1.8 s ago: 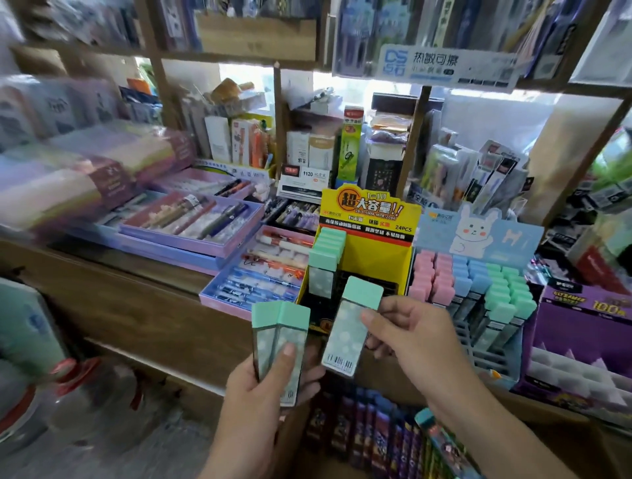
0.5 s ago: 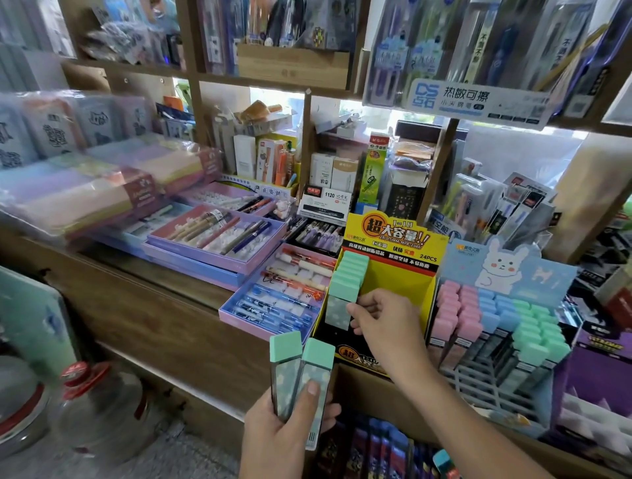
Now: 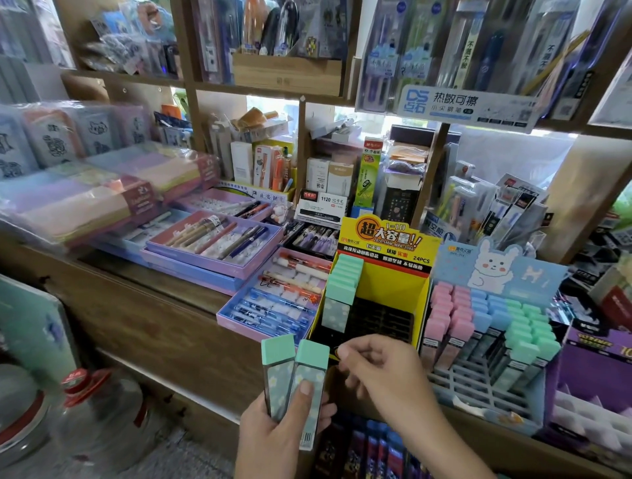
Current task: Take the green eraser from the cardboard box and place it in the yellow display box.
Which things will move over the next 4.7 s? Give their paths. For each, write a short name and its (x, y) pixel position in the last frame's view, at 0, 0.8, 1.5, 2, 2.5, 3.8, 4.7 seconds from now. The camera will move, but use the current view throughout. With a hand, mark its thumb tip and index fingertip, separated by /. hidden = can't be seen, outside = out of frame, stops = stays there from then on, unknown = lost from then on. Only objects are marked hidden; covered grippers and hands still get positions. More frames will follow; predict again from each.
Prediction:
green eraser case: (307, 391) (347, 339) (338, 309) (334, 312) (333, 313) (333, 313) hidden
green eraser case: (278, 375) (285, 386) (286, 387) (286, 388) (286, 388) (319, 308) (329, 316)
left hand: (311, 387)/(314, 378) (293, 376)/(314, 388) (292, 377)/(310, 389) (293, 376)/(311, 388) (294, 378)/(310, 388) (321, 314)/(323, 304) (319, 318)/(330, 313)
right hand: (343, 348)/(339, 355) (364, 332)/(363, 335) (351, 309)/(350, 307) (345, 313)/(343, 313) (352, 326)/(349, 328) outside outside

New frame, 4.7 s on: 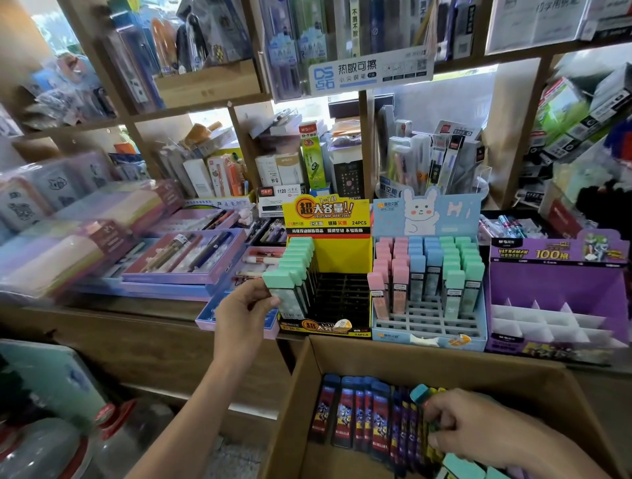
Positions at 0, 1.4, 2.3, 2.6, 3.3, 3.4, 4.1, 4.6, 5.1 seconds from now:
green eraser case: hidden outside outside outside (399, 448) (386, 434) (323, 318) (299, 253) (293, 258)
green eraser case: hidden outside outside outside (376, 427) (366, 411) (295, 362) (290, 367) (290, 364)
green eraser case: hidden outside outside (473, 466) (381, 407) (368, 398) (281, 342) (277, 354) (276, 353)
green eraser case: hidden outside outside (444, 442) (365, 380) (354, 372) (280, 314) (275, 323) (275, 324)
left hand: (275, 298)/(280, 291) outside/(428, 468) outside (436, 477)/(432, 463) (401, 408)/(412, 405) (395, 407)/(404, 397) (301, 346)/(311, 336) (298, 353)/(309, 352) (297, 353)/(311, 352)
right hand: (421, 439)/(420, 421) outside/(493, 472) outside outside/(463, 475) (413, 404)/(403, 386) (403, 392)/(398, 371) (360, 284)/(357, 285) (336, 232)/(334, 232) (328, 243)/(328, 239)

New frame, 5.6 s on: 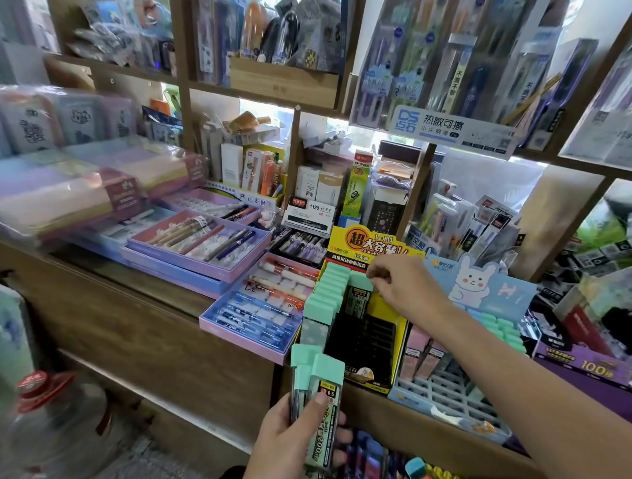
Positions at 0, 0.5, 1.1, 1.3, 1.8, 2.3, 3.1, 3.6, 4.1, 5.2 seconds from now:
green eraser case: (323, 411) (322, 411) (328, 411) (335, 395) (377, 292) (365, 293) (358, 294) (359, 298) (360, 298) hidden
green eraser case: (301, 388) (300, 388) (302, 390) (304, 390) (309, 419) (310, 415) (310, 410) (309, 411) (317, 410) (366, 297)
green eraser case: (305, 355) (304, 354) (304, 353) (307, 351) (306, 354) (304, 355) (305, 354) (303, 354) (301, 373) (303, 392)
left hand: (329, 398)/(337, 399) (329, 402)/(340, 401) (334, 404)/(338, 397) (330, 396)/(340, 397) (324, 407)/(342, 402) (321, 401)/(341, 401) (324, 403)/(342, 403) (324, 402)/(342, 404) (331, 403)/(345, 406) (315, 385)/(340, 400)
right hand: (375, 277)/(367, 278) (377, 279)/(369, 276) (337, 372)/(336, 363) (351, 352)/(350, 354) (396, 275)/(397, 273) (376, 276)/(375, 274) (370, 279)/(368, 277) (373, 286)/(368, 284) (378, 282)/(372, 279) (382, 282)/(382, 279)

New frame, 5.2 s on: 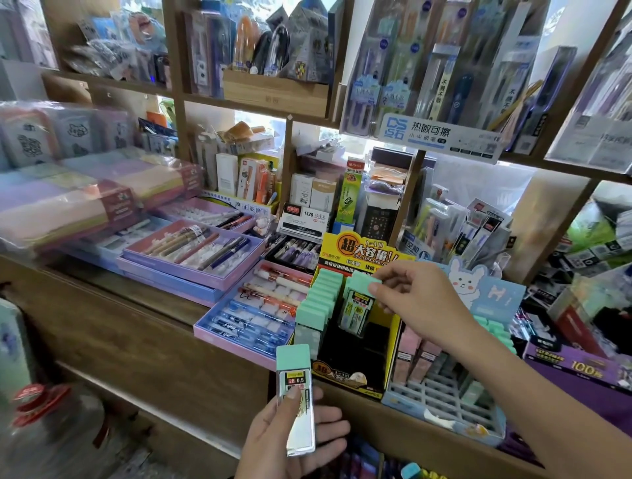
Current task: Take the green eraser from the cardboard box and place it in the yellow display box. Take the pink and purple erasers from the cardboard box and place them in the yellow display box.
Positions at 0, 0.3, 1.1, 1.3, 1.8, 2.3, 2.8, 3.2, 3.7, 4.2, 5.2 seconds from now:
green eraser case: (295, 398) (296, 400) (297, 400) (299, 400) (302, 396) (336, 343) (357, 285) (354, 305) (345, 316) stops
left hand: (306, 391)/(331, 405) (308, 395)/(330, 407) (309, 394)/(331, 407) (309, 394)/(332, 408) (314, 396)/(329, 397) (363, 352)/(368, 331) (372, 285)/(375, 278) (366, 302)/(367, 295) (357, 308)/(359, 297) (358, 300)/(360, 297) outside
right hand: (372, 287)/(372, 284) (363, 290)/(363, 288) (361, 292)/(357, 295) (363, 292)/(359, 288) (422, 423)/(417, 420) outside outside outside outside outside outside

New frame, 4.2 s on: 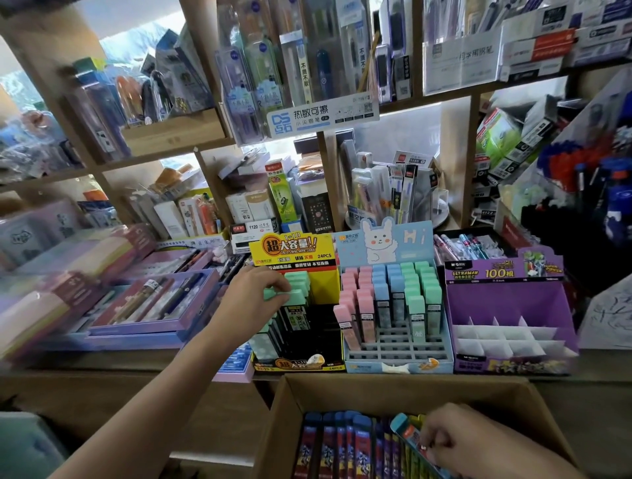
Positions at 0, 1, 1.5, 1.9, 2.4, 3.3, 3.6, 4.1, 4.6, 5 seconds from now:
pink eraser case: hidden outside outside outside outside outside outside (354, 471) (293, 422) (293, 344)
pink eraser case: hidden outside outside outside outside outside outside (309, 478) (238, 402) (209, 409)
purple eraser case: hidden outside outside outside outside outside outside (341, 453) (275, 405) (238, 395)
purple eraser case: hidden outside outside outside outside outside outside outside (262, 409) (225, 399)
left hand: (288, 293)/(289, 289) outside outside outside outside outside outside (362, 462)/(380, 472) (301, 419)/(315, 403) (266, 403)/(283, 391)
right hand: (420, 454)/(420, 444) (515, 464)/(492, 452) (513, 432)/(493, 431) (517, 469)/(484, 444) outside/(480, 473) outside outside/(414, 476) (375, 461)/(362, 419) (334, 390)/(323, 370) (330, 309)/(321, 303)

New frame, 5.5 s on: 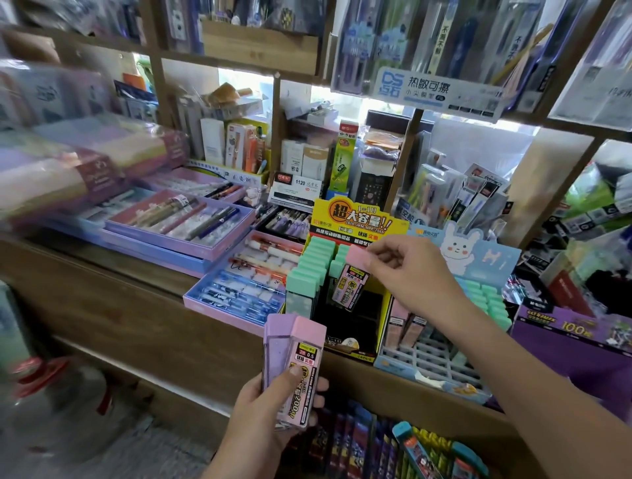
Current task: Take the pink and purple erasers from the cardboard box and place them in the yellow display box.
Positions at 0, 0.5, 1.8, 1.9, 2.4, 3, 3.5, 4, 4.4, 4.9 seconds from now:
pink eraser case: (301, 372) (302, 371) (309, 371) (311, 374) (333, 337) (344, 287) (338, 293) (336, 295) (335, 296) (339, 285)
purple eraser case: (278, 358) (277, 358) (281, 358) (283, 360) (287, 368) (287, 370) (288, 369) (286, 370) (288, 369) (305, 373)
left hand: (314, 376)/(317, 368) (304, 377)/(314, 370) (312, 381)/(321, 369) (314, 383)/(325, 372) (291, 362)/(319, 375) (296, 367)/(317, 378) (298, 368)/(320, 382) (297, 368)/(318, 380) (301, 372)/(319, 380) (314, 380)/(319, 369)
right hand: (368, 259)/(362, 256) (348, 261)/(351, 264) (332, 313)/(330, 310) (326, 324)/(325, 316) (354, 298)/(354, 298) (357, 268)/(355, 266) (344, 276)/(342, 272) (344, 278)/(339, 273) (349, 276)/(343, 278) (309, 328)/(307, 318)

